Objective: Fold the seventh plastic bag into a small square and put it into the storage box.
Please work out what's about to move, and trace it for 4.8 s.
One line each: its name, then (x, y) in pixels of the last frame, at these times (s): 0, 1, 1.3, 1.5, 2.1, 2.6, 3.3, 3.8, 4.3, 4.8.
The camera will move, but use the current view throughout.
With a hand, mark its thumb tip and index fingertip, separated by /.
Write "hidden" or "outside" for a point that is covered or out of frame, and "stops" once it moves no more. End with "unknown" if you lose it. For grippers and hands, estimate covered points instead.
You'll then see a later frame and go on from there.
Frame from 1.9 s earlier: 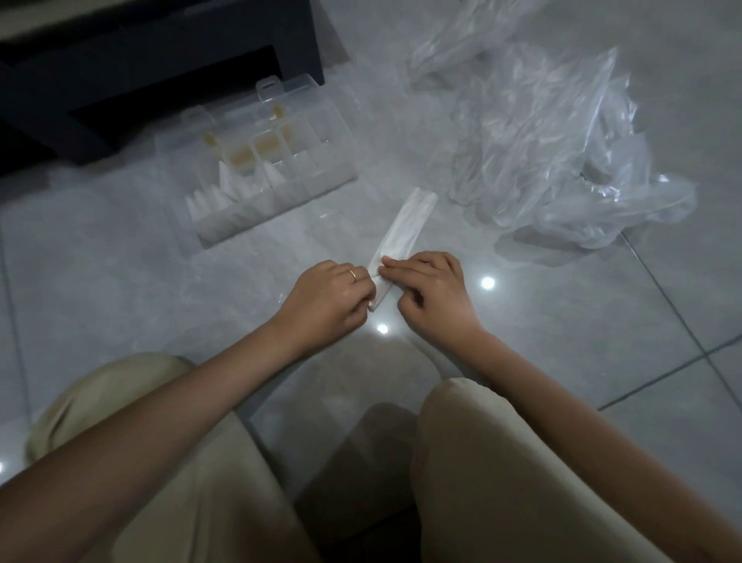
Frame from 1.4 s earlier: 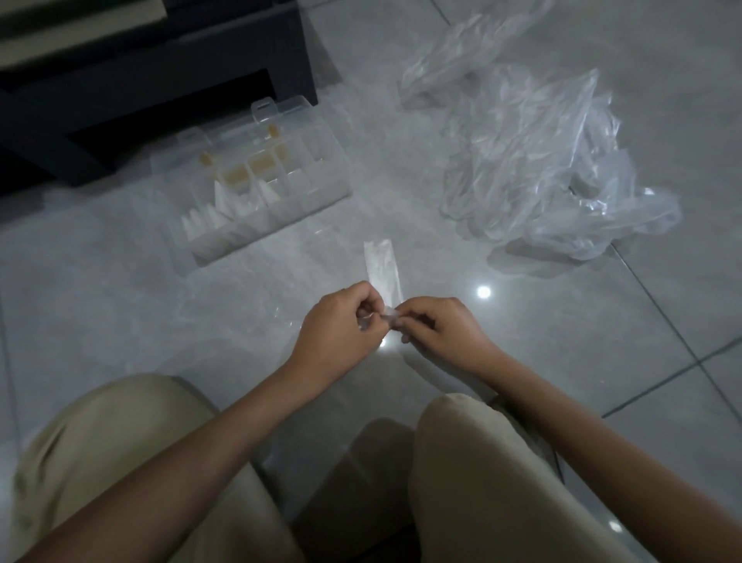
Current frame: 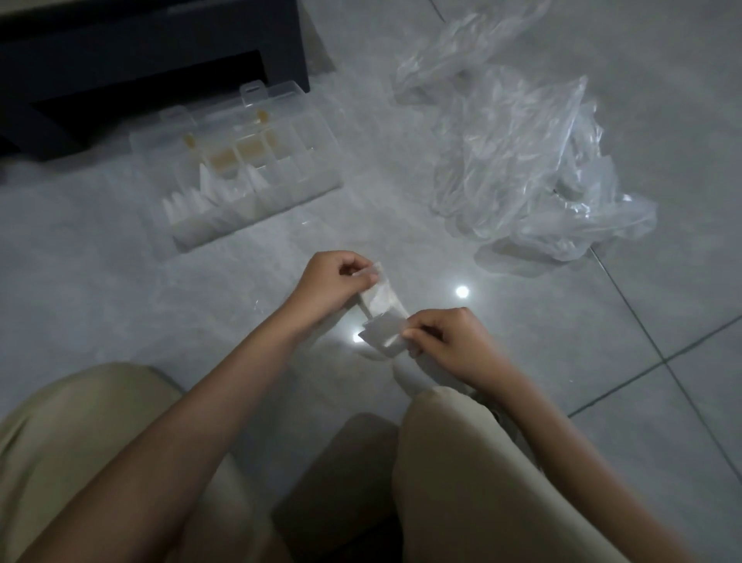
folded white plastic bag: (381, 311) (396, 298) (397, 298) (398, 298) (376, 285) (370, 288) (386, 255) (382, 263) (393, 265) (391, 287)
left hand: (375, 278)/(376, 270) (378, 277)/(406, 271) (384, 259)/(408, 270) (393, 275)/(409, 270) (366, 251)/(386, 250) (356, 253)/(376, 251) (356, 231)/(372, 220) (359, 240)/(364, 236) (360, 245)/(365, 238) (380, 270)/(365, 225)
right hand: (403, 329)/(398, 341) (410, 302)/(415, 318) (413, 298)/(429, 323) (411, 297)/(422, 319) (403, 321)/(397, 307) (387, 326)/(382, 283) (417, 253)/(397, 256) (421, 248)/(403, 249) (438, 241)/(418, 242) (411, 237)/(397, 235)

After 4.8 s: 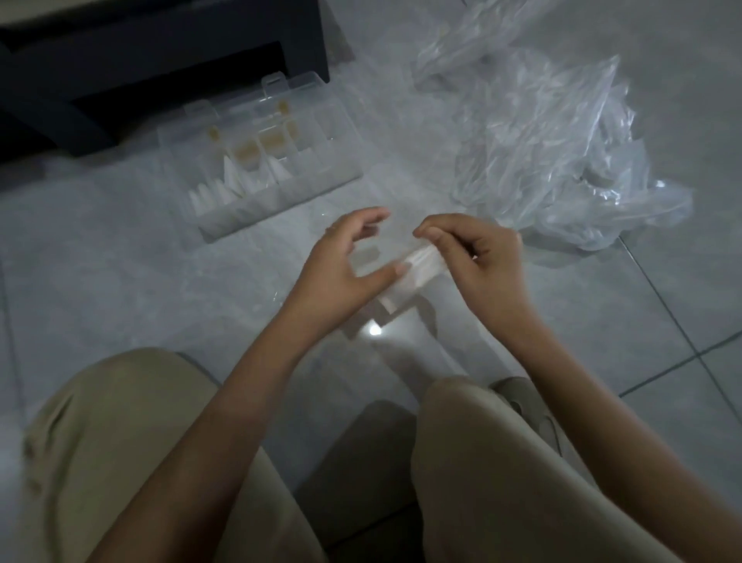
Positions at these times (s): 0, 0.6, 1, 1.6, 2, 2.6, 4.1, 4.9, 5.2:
folded white plastic bag: (413, 275) (365, 235) (355, 246) (354, 233) (341, 216) (299, 214) hidden hidden hidden
clear compartment storage box: (262, 160) (262, 160) (262, 160) (262, 160) (262, 160) (262, 160) (283, 182) (293, 191) (292, 187)
left hand: (402, 258)/(387, 213) (369, 246)/(365, 227) (340, 235)/(340, 224) (340, 223)/(351, 227) (331, 219)/(328, 214) (274, 176)/(286, 199) (320, 243)/(306, 235) (300, 239)/(302, 235) (300, 238)/(299, 231)
right hand: (433, 225)/(419, 223) (370, 242)/(372, 231) (367, 230)/(357, 222) (380, 226)/(360, 235) (351, 196)/(341, 207) (310, 195)/(296, 207) (297, 201)/(307, 206) (393, 252)/(367, 251) (428, 260)/(404, 257)

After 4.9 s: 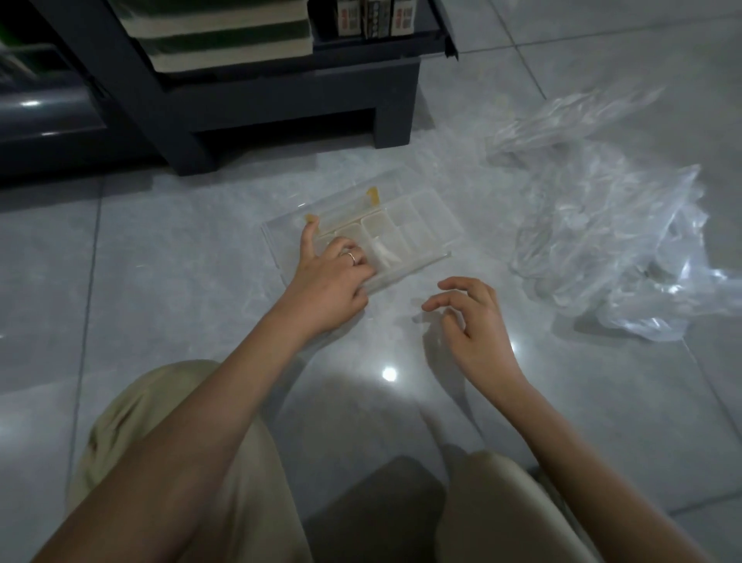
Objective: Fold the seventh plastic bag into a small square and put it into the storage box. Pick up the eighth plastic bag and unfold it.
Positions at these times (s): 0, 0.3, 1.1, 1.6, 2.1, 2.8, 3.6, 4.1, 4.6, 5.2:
translucent plastic bag with handles: (603, 226) (603, 226) (604, 221) (511, 268) (412, 257) (462, 273) (479, 298) (477, 337) (460, 352) (466, 364)
left hand: (362, 283)/(363, 279) (361, 281)/(360, 274) (347, 249)/(353, 220) (499, 308)/(478, 239) (381, 266)/(401, 256) (462, 308)/(460, 278) (446, 311)/(440, 266) (478, 337)/(503, 305) (461, 319)/(466, 311) (456, 304)/(463, 325)
right hand: (450, 312)/(424, 305) (483, 325)/(459, 318) (528, 264)/(523, 237) (573, 315)/(521, 295) (477, 377)/(464, 348) (504, 322)/(503, 315) (535, 336)/(567, 298) (502, 328)/(480, 320) (521, 326)/(523, 289) (527, 335)/(511, 300)

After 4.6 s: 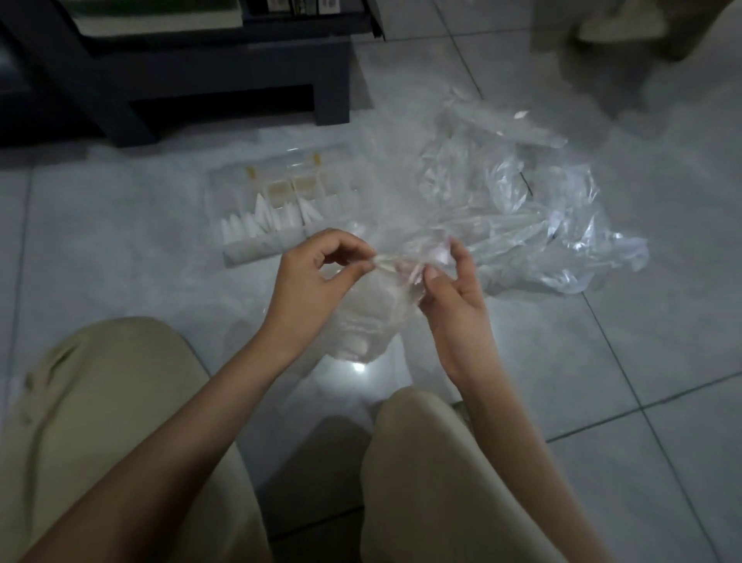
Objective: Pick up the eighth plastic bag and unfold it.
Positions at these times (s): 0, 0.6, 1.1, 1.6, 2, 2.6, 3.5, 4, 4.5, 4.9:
translucent plastic bag with handles: (377, 296) (377, 302) (372, 304) (369, 316) (384, 296) (395, 297) (361, 250) (364, 246) (350, 241) (370, 244)
left hand: (372, 263)/(374, 254) (363, 246)/(371, 265) (358, 235)/(357, 260) (377, 248)/(371, 267) (383, 297)/(378, 292) (369, 265)/(365, 250) (311, 228)/(311, 238) (304, 224)/(307, 231) (246, 207)/(251, 214) (249, 209)/(257, 217)
right hand: (425, 269)/(428, 237) (421, 269)/(410, 242) (414, 266)/(402, 268) (410, 269)/(402, 265) (437, 259)/(422, 258) (483, 253)/(467, 250) (413, 274)/(410, 267) (367, 304)/(379, 262) (442, 293)/(435, 255) (501, 274)/(499, 249)

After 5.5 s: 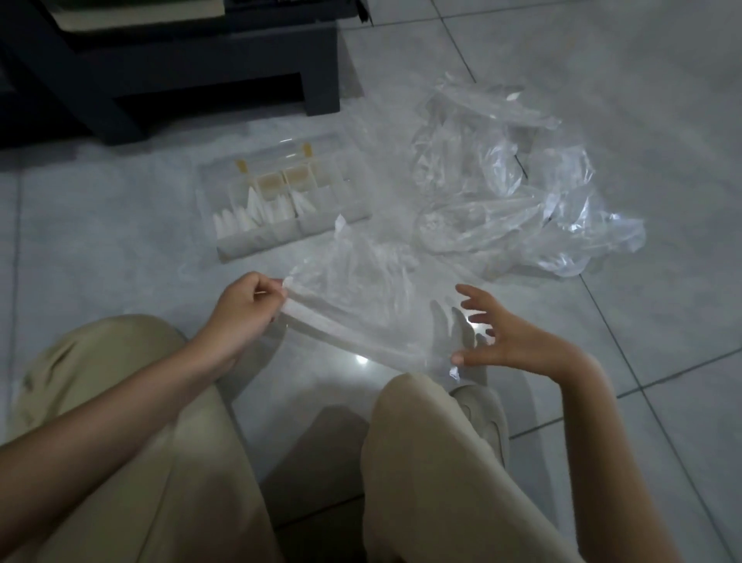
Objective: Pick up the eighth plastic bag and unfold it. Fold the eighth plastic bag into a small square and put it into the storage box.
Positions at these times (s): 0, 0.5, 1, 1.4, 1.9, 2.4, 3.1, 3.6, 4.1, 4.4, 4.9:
left hand: (280, 283)/(278, 293) (336, 241)/(334, 255) (320, 238)/(323, 260) (301, 237)/(311, 257) (285, 241)/(294, 261) (302, 245)/(311, 246) (290, 248)/(292, 251) (302, 264)/(291, 241) (344, 313)/(315, 255) (330, 297)/(289, 248) (345, 364)/(345, 306)
right hand: (449, 359)/(448, 290) (397, 278)/(386, 240) (396, 266)/(389, 250) (423, 303)/(434, 295) (452, 260)/(466, 273) (452, 261)/(461, 271) (445, 248)/(447, 251) (430, 240)/(432, 227) (362, 291)/(369, 251) (415, 269)/(446, 235) (419, 307)/(422, 269)

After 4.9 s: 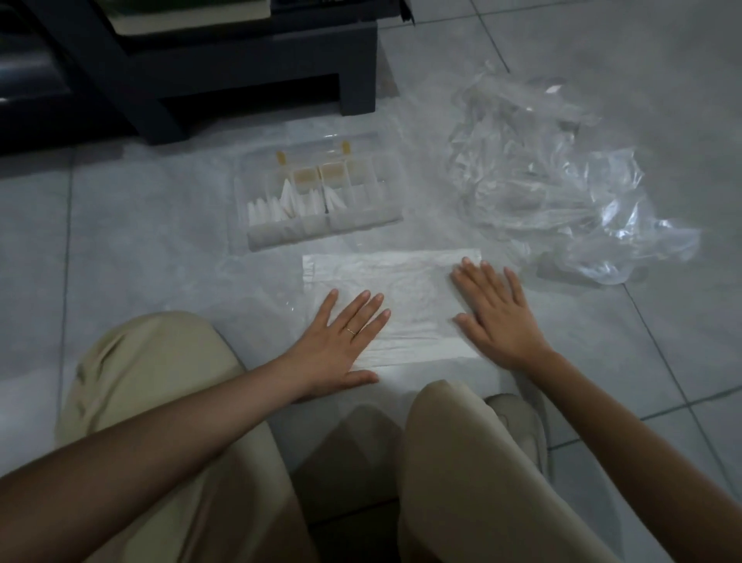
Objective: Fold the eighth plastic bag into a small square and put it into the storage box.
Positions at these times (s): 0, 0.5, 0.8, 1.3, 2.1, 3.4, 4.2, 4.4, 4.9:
translucent plastic bag with handles: (388, 305) (384, 293) (385, 289) (380, 294) (378, 286) stops
left hand: (378, 367)/(378, 308) (349, 345)/(358, 337) (362, 328)/(363, 325) (332, 288)/(332, 286) (329, 263)/(325, 265) (360, 295)/(348, 248) (355, 297)/(331, 243) stops
right hand: (453, 311)/(456, 272) (394, 351)/(396, 301) (425, 328)/(413, 319) (440, 304)/(421, 301) (429, 263)/(443, 270) (437, 271)/(443, 249) (427, 300)/(462, 252) (408, 297)/(452, 240) (362, 311)/(365, 273)

